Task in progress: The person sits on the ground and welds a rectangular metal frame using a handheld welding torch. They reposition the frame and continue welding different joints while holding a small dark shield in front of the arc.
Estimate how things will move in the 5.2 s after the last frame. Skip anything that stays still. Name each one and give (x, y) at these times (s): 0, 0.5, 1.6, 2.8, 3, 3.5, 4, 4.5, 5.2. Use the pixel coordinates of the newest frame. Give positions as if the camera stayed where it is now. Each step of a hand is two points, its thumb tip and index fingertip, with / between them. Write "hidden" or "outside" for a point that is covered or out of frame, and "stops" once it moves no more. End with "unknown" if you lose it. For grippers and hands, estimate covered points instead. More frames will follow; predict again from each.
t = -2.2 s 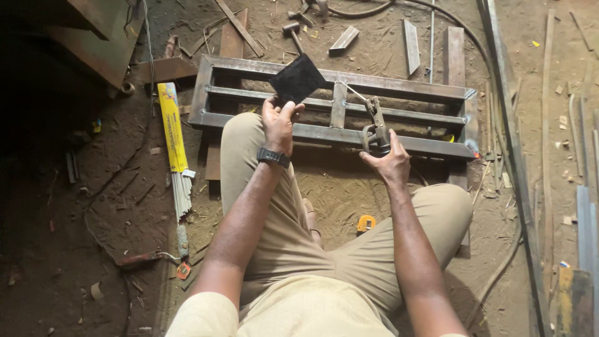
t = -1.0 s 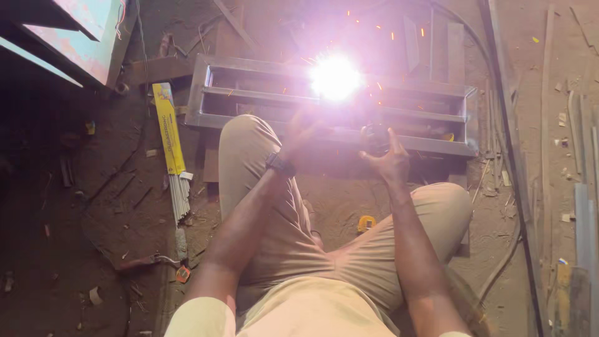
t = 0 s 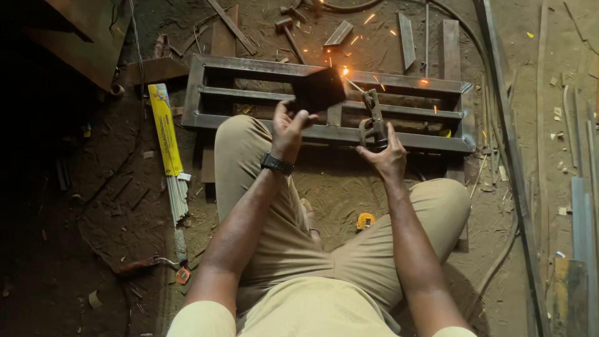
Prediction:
small dark welding glass shield: (319, 90) (295, 79) (333, 95) (342, 104) (340, 102) (298, 81) (341, 99) stops
left hand: (304, 111)/(299, 98) (291, 105)/(282, 94) (313, 115)/(310, 101) (322, 121)/(322, 105) (318, 120)/(316, 105) (293, 107)/(286, 97) (319, 119)/(319, 106) stops
right hand: (358, 150)/(391, 122) (357, 150)/(391, 123) (357, 151)/(392, 122) (358, 153)/(393, 127) (358, 152)/(392, 125) (358, 151)/(392, 124) (358, 151)/(392, 123) (365, 147)/(393, 126) (370, 141)/(390, 124)

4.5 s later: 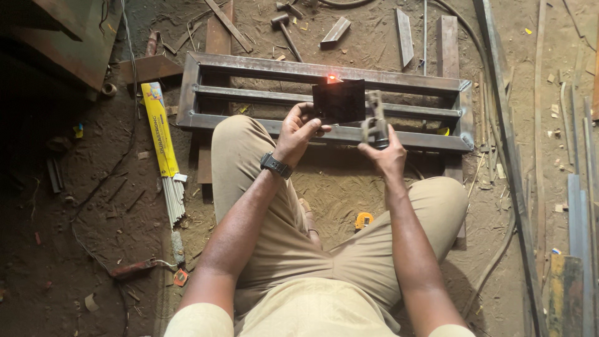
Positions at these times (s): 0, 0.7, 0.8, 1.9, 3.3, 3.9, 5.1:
small dark welding glass shield: (339, 102) (341, 101) (340, 101) (283, 78) (299, 80) (341, 104) (299, 80)
left hand: (317, 121)/(317, 108) (320, 119)/(318, 103) (319, 119)/(318, 104) (286, 104)/(275, 94) (294, 107)/(286, 96) (320, 122)/(320, 103) (295, 107)/(285, 95)

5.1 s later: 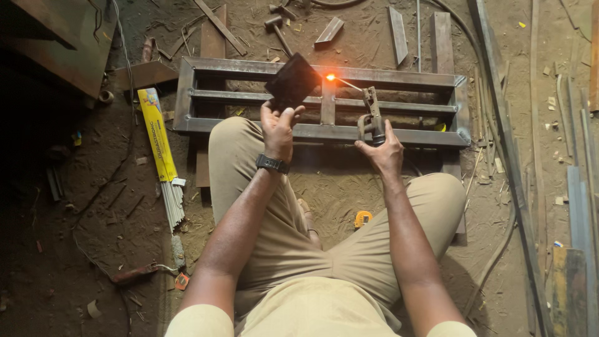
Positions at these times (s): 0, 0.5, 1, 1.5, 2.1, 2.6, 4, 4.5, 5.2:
small dark welding glass shield: (294, 81) (339, 105) (338, 105) (339, 107) (293, 92) (292, 95) (344, 119) stops
welding electrode holder with rod: (373, 118) (373, 119) (373, 120) (374, 121) (386, 138) (379, 141) stops
left hand: (290, 108)/(281, 96) (318, 124)/(317, 106) (318, 124)/(317, 106) (318, 125)/(318, 108) (291, 119)/(280, 106) (292, 120)/(282, 109) (323, 137)/(322, 120) stops
right hand: (356, 145)/(390, 121) (356, 145)/(391, 121) (356, 145)/(390, 122) (355, 146)/(390, 121) (366, 165)/(404, 139) (362, 171)/(396, 143) stops

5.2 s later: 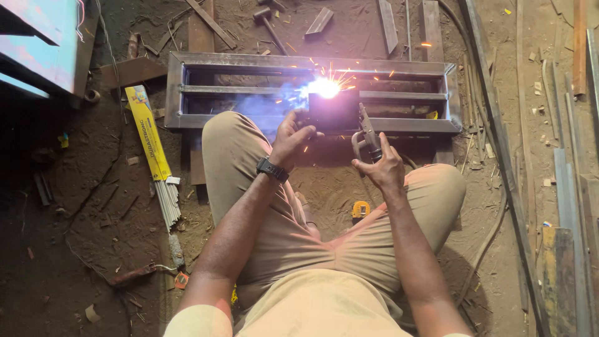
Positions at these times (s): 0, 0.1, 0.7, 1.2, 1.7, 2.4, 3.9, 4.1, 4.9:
small dark welding glass shield: (334, 110) (334, 111) (332, 107) (289, 87) (330, 111) (277, 98) (319, 115) (321, 114) (276, 96)
welding electrode holder with rod: (369, 134) (369, 134) (368, 133) (366, 133) (366, 135) (353, 126) stops
left hand: (313, 129)/(312, 112) (313, 129)/(312, 112) (311, 125)/(309, 110) (284, 115)/(274, 103) (309, 127)/(307, 112) (275, 125)/(265, 116) (303, 133)/(300, 118) (304, 132)/(300, 119) (274, 122)/(261, 113)
right hand: (354, 164)/(385, 133) (354, 165)/(385, 134) (352, 162)/(385, 131) (352, 165)/(384, 134) (353, 165)/(383, 134) (342, 159)/(371, 123) stops

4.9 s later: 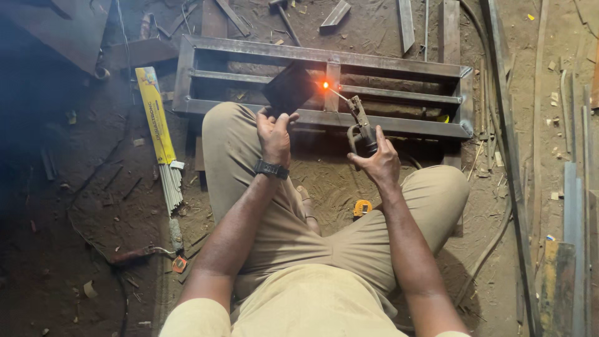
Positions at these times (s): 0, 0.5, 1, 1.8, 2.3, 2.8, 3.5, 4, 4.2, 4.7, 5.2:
small dark welding glass shield: (289, 88) (309, 101) (330, 114) (325, 107) (284, 101) (289, 104) (335, 127) stops
welding electrode holder with rod: (362, 126) (363, 129) (364, 132) (363, 128) (378, 150) (372, 151) stops
left hand: (285, 115)/(273, 104) (313, 126)/(310, 110) (312, 126)/(309, 110) (307, 124)/(304, 111) (281, 127)/(270, 119) (285, 129)/(275, 120) (313, 141)/(312, 126) stops
right hand: (349, 158)/(381, 125) (350, 158)/(381, 126) (350, 158)/(381, 127) (349, 160)/(381, 126) (364, 181)/(395, 150) (360, 183)/(389, 151) stops

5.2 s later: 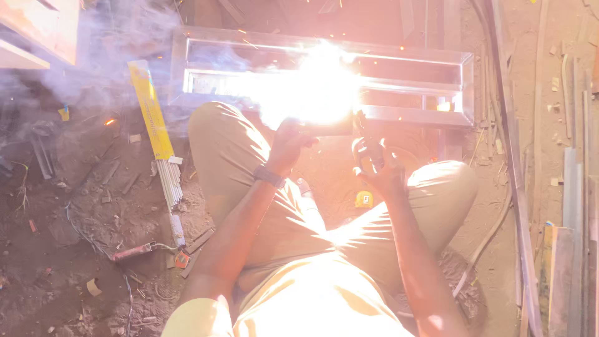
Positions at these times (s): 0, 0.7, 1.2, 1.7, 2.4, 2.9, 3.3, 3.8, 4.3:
small dark welding glass shield: (328, 119) (309, 102) (333, 120) (301, 99) (322, 109) (333, 120) (299, 98) (320, 107) (336, 121)
left hand: (308, 133)/(306, 121) (294, 126)/(290, 113) (311, 136)/(310, 122) (291, 123)/(283, 111) (302, 129)/(300, 116) (310, 135)/(311, 122) (291, 124)/(283, 112) (303, 130)/(299, 115) (313, 138)/(314, 123)

